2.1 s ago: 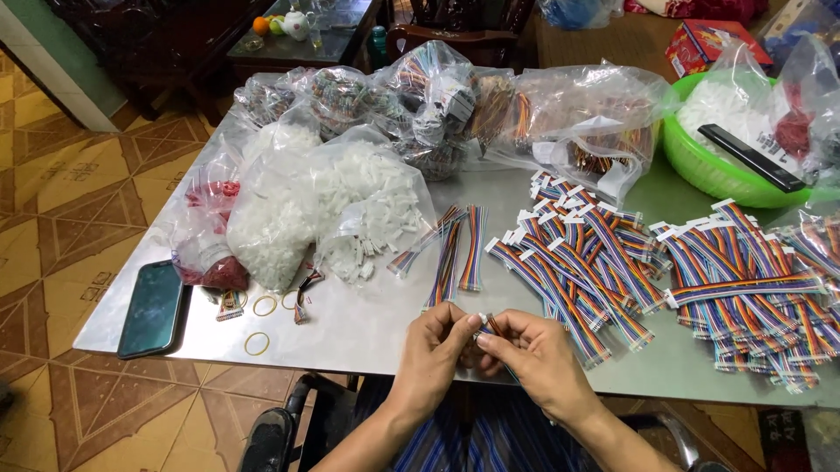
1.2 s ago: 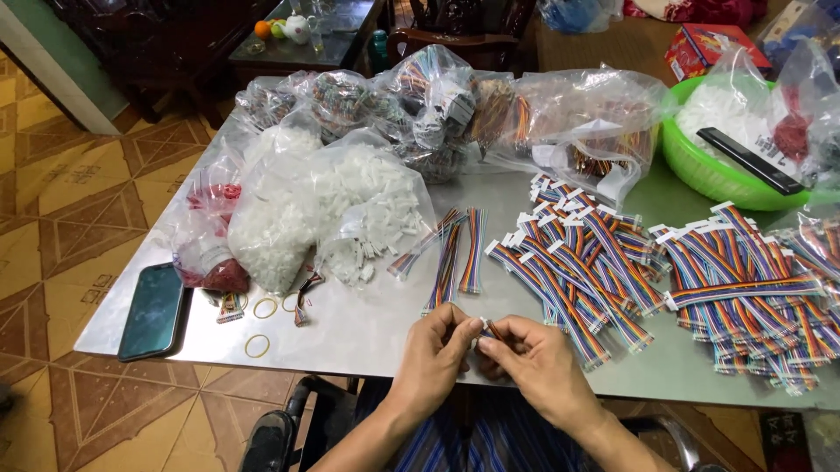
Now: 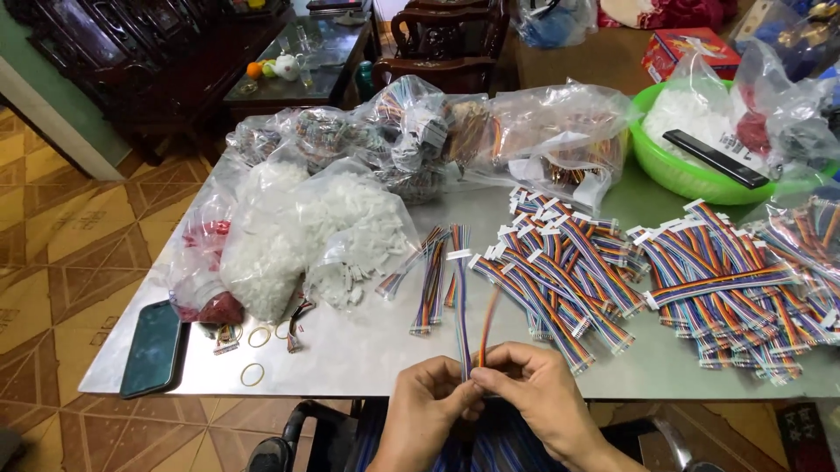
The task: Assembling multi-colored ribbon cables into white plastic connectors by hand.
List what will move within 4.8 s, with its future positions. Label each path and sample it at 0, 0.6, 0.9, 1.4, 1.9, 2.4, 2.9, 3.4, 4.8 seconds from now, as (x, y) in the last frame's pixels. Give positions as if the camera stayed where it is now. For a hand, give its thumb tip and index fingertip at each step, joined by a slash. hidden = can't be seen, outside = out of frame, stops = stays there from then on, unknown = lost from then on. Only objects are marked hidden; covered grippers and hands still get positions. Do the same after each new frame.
rainbow ribbon cable with white connector: (471, 328) (508, 367) (494, 415) (512, 421) (514, 410) (511, 409) (515, 410) (494, 379) (555, 314)
left hand: (486, 380)/(475, 388) (520, 440)/(491, 444) (481, 356)/(469, 330) (469, 356)/(467, 341) (459, 347)/(466, 338) (461, 348)/(467, 340) (473, 356)/(471, 343) (466, 348)/(464, 337) (463, 321)/(461, 286)
right hand: (472, 372)/(470, 373) (514, 327)/(513, 322) (473, 360)/(483, 376) (484, 349)/(482, 353) (483, 354)/(480, 362) (477, 354)/(478, 367) (486, 353)/(488, 368) (476, 347)/(471, 357) (539, 282)/(554, 258)

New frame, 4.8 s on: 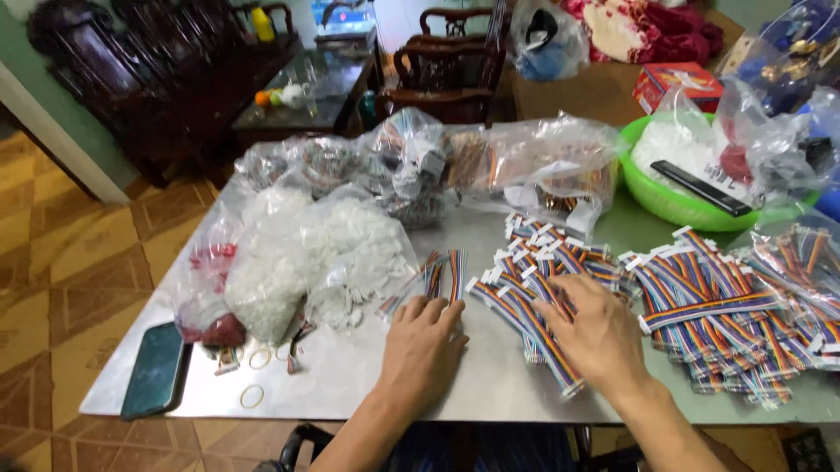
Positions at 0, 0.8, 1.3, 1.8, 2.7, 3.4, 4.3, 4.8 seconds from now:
rainbow ribbon cable: (455, 278) (457, 277) (477, 316) (493, 342) (498, 397) (502, 430) (513, 399) (518, 399)
left hand: (463, 341)/(461, 307) (468, 332)/(445, 299) (484, 376)/(457, 351) (483, 398)/(456, 359) (478, 456)/(480, 408) (474, 366)/(469, 379) (351, 327)/(359, 331) (370, 311)/(376, 311)
right hand: (537, 304)/(551, 280) (498, 351)/(489, 349) (477, 375)/(477, 380) (472, 387)/(464, 380) (488, 366)/(493, 368) (476, 388)/(494, 406) (480, 366)/(475, 373) (483, 363)/(476, 372)

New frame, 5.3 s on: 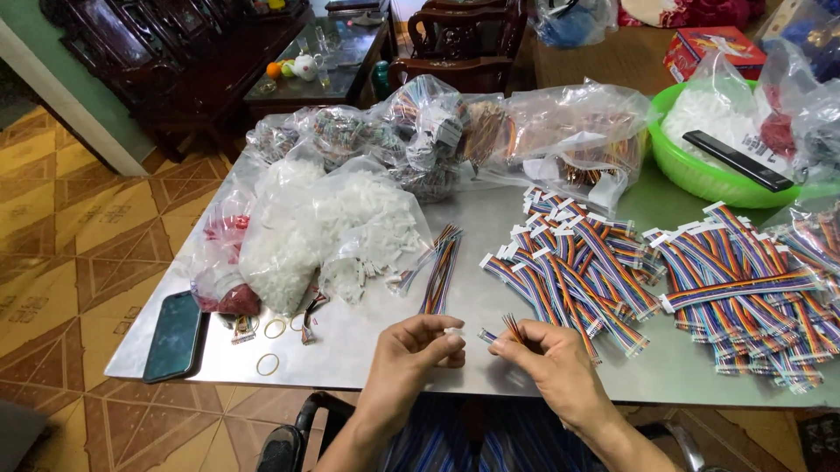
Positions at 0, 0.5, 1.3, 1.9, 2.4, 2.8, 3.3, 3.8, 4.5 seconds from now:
rainbow ribbon cable: (532, 374) (520, 366) (516, 366) (509, 363) (507, 362) (500, 362) (488, 360) (534, 368) (504, 348)
small white plastic connector: (454, 332) (469, 338) (476, 343) (478, 342) (479, 343) (479, 341) (475, 341) (531, 300) (495, 280)
left hand: (461, 337)/(464, 328) (465, 333)/(477, 318) (472, 340)/(482, 326) (469, 350)/(480, 332) (471, 349)/(483, 333) (473, 340)/(480, 345) (472, 339)/(472, 357) (543, 434)/(538, 413) (508, 414)/(477, 430)
right hand: (493, 342)/(499, 360) (490, 353)/(498, 369) (491, 355)/(501, 373) (489, 351)/(496, 368) (485, 360)/(490, 372) (483, 356)/(482, 368) (476, 355)/(475, 371) (533, 315)/(522, 317) (507, 334)/(505, 329)

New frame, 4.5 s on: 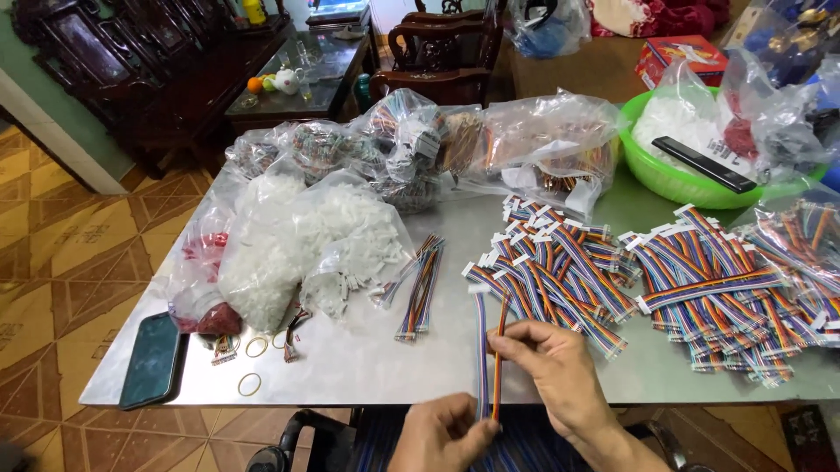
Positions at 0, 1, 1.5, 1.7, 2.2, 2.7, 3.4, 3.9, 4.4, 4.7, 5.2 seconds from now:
rainbow ribbon cable: (490, 357) (496, 425) (509, 421) (502, 424) (505, 426) (514, 425) (504, 420) (503, 420) (527, 327) (535, 298) (535, 298)
rainbow ribbon cable: (417, 292) (417, 292) (417, 292) (417, 292) (417, 292) (417, 292) (417, 292) (417, 292) (417, 292) (430, 284) (478, 282)
small white plastic connector: (479, 288) (459, 361) (462, 361) (460, 358) (464, 358) (470, 359) (465, 359) (469, 358) (503, 267) (512, 258) (512, 258)
left hand: (496, 422)/(465, 440) (469, 354)/(465, 366) (461, 358)/(463, 352) (458, 353)/(462, 344) (462, 355)/(466, 348) (470, 365)/(472, 357) (465, 359)/(467, 350) (467, 362)/(469, 352) (428, 332)/(408, 319) (396, 302)/(393, 326) (449, 327)/(445, 324)
right hand: (492, 342)/(490, 338) (468, 369)/(466, 376) (482, 361)/(478, 363) (480, 366)/(475, 370) (480, 366)/(476, 376) (488, 363)/(487, 377) (474, 366)/(473, 377) (473, 362)/(478, 380) (514, 299)/(522, 268) (476, 345)/(476, 336) (466, 333)/(459, 323)

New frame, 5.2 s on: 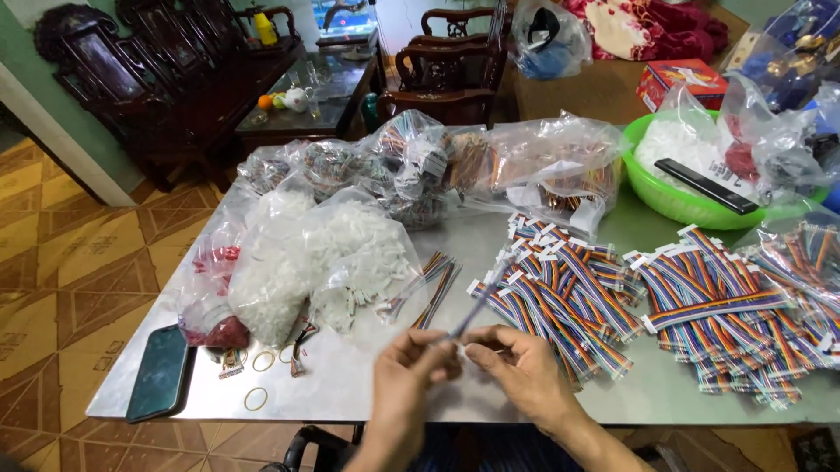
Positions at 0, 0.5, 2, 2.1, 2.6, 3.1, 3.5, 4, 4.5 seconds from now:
rainbow ribbon cable: (480, 300) (482, 325) (501, 327) (504, 326) (509, 336) (515, 370) (503, 405) (494, 429) (491, 430)
left hand: (452, 345)/(447, 342) (482, 384)/(485, 398) (485, 388)/(476, 399) (489, 389)/(480, 402) (489, 391)/(481, 403) (497, 422)/(486, 434) (476, 407)/(469, 396) (477, 369)/(478, 373) (473, 370)/(467, 377)
right hand: (469, 351)/(461, 341) (478, 352)/(485, 383) (475, 363)/(475, 358) (480, 360)/(486, 360) (485, 356)/(494, 351) (508, 331)/(523, 326) (482, 360)/(499, 363) (467, 381)/(485, 397) (467, 382)/(481, 392)

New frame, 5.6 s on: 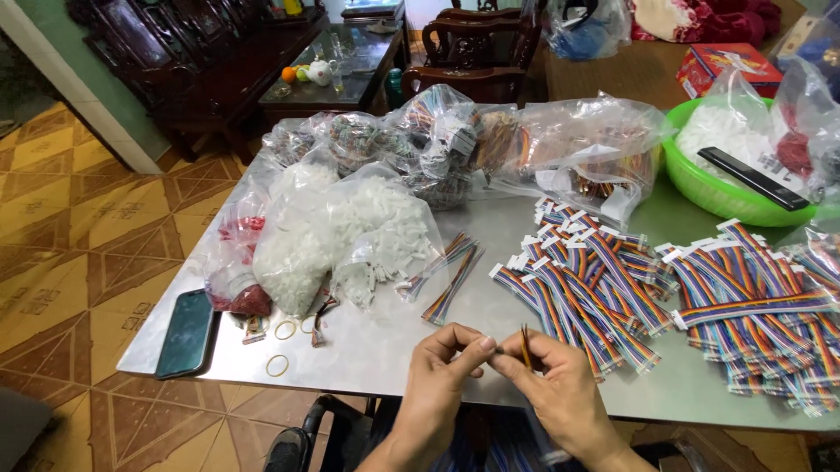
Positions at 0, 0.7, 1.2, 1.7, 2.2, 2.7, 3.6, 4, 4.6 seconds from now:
rainbow ribbon cable: (535, 409) (540, 397) (545, 395) (547, 394) (545, 396) (547, 395) (533, 385) (530, 382) (540, 395)
left hand: (494, 341)/(488, 351) (409, 283)/(403, 282) (448, 332)/(450, 327) (475, 339)/(483, 330) (481, 337)/(489, 329) (486, 343)/(492, 333) (482, 348)/(489, 337) stops
right hand: (491, 355)/(502, 373) (492, 351)/(493, 358) (496, 349)/(501, 360) (502, 352)/(502, 358) (499, 356)/(500, 364) (501, 358)/(509, 375) (493, 357)/(493, 362) (495, 354)/(497, 366) (495, 356)/(495, 359)

